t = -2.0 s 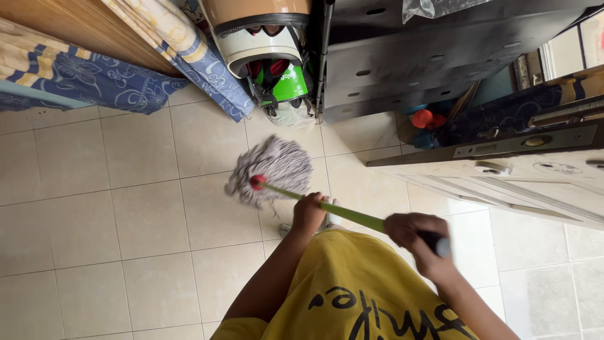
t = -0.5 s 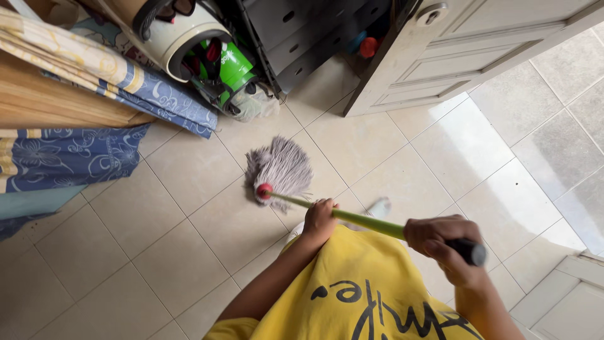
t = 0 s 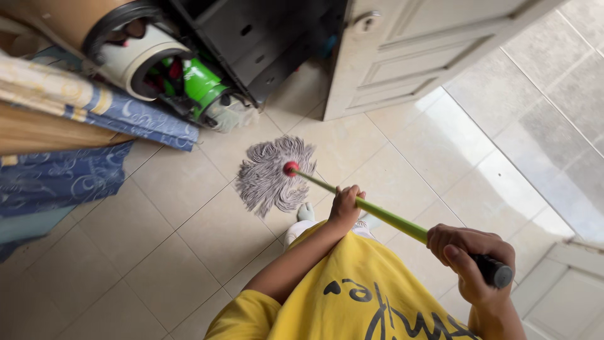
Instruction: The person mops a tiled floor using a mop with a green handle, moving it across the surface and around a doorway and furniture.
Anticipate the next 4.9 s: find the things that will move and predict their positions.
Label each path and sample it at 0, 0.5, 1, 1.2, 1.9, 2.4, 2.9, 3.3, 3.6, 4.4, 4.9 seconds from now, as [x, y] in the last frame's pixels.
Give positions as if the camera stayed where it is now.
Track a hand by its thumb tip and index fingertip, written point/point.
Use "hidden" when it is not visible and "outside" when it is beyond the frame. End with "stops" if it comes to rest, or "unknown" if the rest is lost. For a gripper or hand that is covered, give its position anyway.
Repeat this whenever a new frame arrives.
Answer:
string mop with green handle: [321, 184] [419, 152] [505, 128] [518, 126] [467, 219] [497, 183] [505, 201] [475, 270] [498, 260] [553, 261] outside
left hand: [365, 193]/[359, 197] [436, 178]/[428, 182] [482, 162]/[477, 162] [491, 158]/[484, 156] [449, 246]/[438, 247] [453, 208]/[455, 198] [463, 236]/[462, 226] [448, 307]/[441, 300] [458, 286]/[453, 279] [475, 267]/[484, 266] outside
right hand: [451, 248]/[459, 268] [543, 249]/[543, 268] [528, 218]/[537, 225] [532, 213]/[542, 219] outside [476, 258]/[480, 271] [499, 302]/[500, 311] outside outside outside outside

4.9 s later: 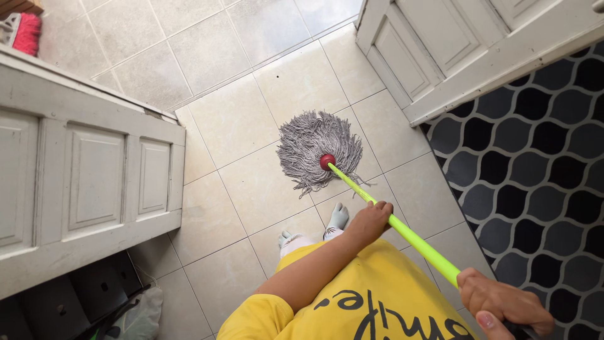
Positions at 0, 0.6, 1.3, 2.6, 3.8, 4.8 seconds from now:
string mop with green handle: [357, 189] [313, 97] [383, 143] [389, 75] [403, 112] [395, 203]
left hand: [390, 224]/[386, 213] [328, 133]/[329, 127] [400, 193]/[401, 185] [386, 132]/[389, 129] [416, 147]/[414, 139] [430, 219]/[424, 214]
right hand: [481, 307]/[494, 327] [361, 182]/[364, 187] [472, 250]/[484, 271] [440, 156]/[439, 169] [557, 178]/[551, 192] [595, 299]/outside

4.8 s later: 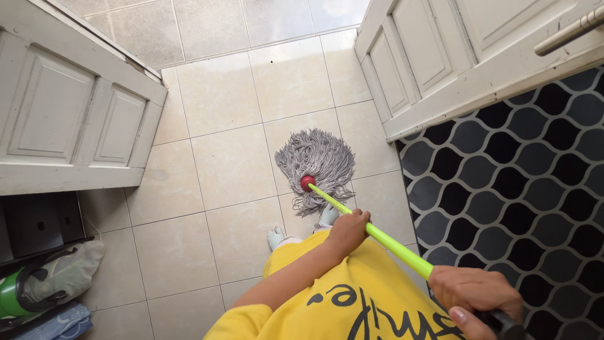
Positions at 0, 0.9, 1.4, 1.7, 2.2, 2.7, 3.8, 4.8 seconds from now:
string mop with green handle: [332, 201] [255, 142] [246, 252] [221, 224] [191, 145] [174, 219] [269, 199] [166, 179]
left hand: [369, 228]/[365, 222] [297, 162]/[295, 155] [303, 263]/[297, 253] [280, 233]/[273, 228] [241, 158]/[239, 151] [248, 214]/[238, 207] [332, 208]/[334, 205] [218, 180]/[212, 170]
right hand: [458, 313]/[470, 320] [303, 219]/[311, 226] outside outside [200, 240]/[211, 240] [208, 284]/[238, 283] [352, 306]/[359, 319] [233, 203]/[240, 206]

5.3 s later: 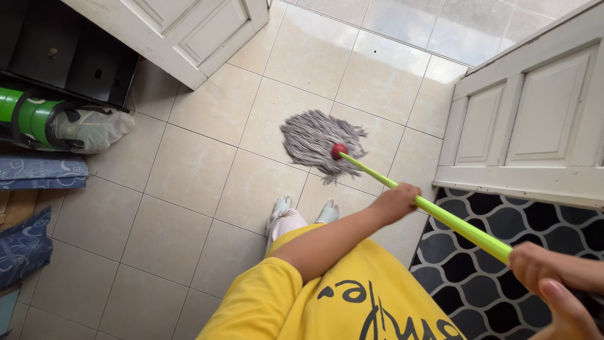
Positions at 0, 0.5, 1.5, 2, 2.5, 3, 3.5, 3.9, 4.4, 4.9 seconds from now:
string mop with green handle: [372, 173] [334, 161] [169, 117] [250, 152] [144, 143] [207, 170] [351, 229] [323, 223] [221, 196] [301, 235]
left hand: [416, 205]/[413, 197] [381, 201]/[376, 191] [228, 148]/[230, 145] [309, 187]/[303, 184] [199, 166]/[201, 162] [259, 191]/[261, 184] [381, 253]/[379, 248] [358, 246]/[353, 240] [256, 208]/[257, 206] [333, 254]/[338, 253]
right hand: [533, 282]/[532, 281] [483, 282]/[487, 291] [233, 161]/[238, 170] [380, 240]/[385, 256] [200, 183]/[210, 189] [282, 232]/[284, 241] outside outside [286, 290]/[291, 297] outside

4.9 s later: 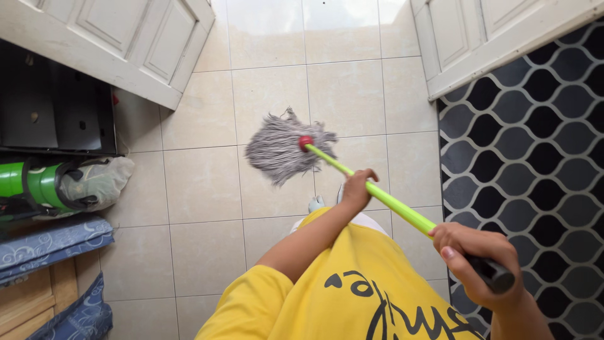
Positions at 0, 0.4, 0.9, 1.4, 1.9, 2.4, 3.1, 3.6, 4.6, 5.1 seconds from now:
string mop with green handle: [335, 163] [383, 159] [304, 166] [359, 145] [480, 96] [515, 142] [480, 161] [351, 179] [466, 193] [364, 210]
left hand: [370, 183]/[373, 180] [408, 184]/[398, 184] [333, 182]/[330, 185] [371, 163]/[371, 162] [456, 137]/[462, 133] [494, 183]/[495, 181] [478, 195]/[474, 193] [360, 185]/[356, 190] [483, 229]/[479, 222] [388, 218]/[384, 218]
right hand: [446, 247]/[451, 264] [424, 269]/[435, 276] [423, 241]/[437, 245] [509, 193]/[514, 207] outside outside outside [504, 207]/[509, 217] outside [546, 293]/[546, 298]

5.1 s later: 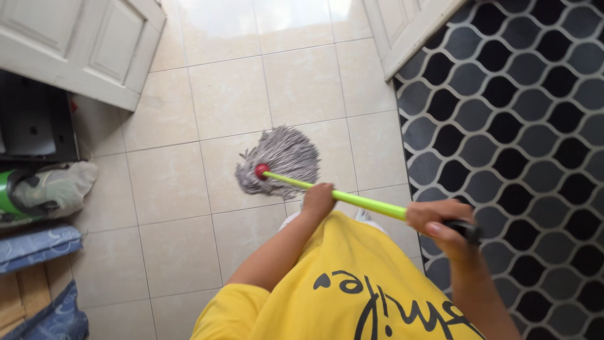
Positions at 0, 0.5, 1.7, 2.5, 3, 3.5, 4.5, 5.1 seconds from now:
string mop with green handle: [293, 181] [301, 202] [363, 201] [155, 230] [253, 198] [271, 162] [56, 189] [149, 182]
left hand: [334, 193]/[332, 193] [327, 203]/[327, 204] [408, 214]/[405, 214] [205, 219]/[208, 215] [311, 194]/[315, 192] [327, 171]/[325, 170] [131, 183]/[133, 181] [227, 185]/[224, 187]
right hand: [432, 229]/[438, 236] [436, 238]/[425, 240] [568, 294]/[569, 305] [218, 255]/[219, 256] [320, 264]/[314, 265] [360, 223]/[361, 236] [85, 209]/[87, 210] [141, 256]/[152, 265]

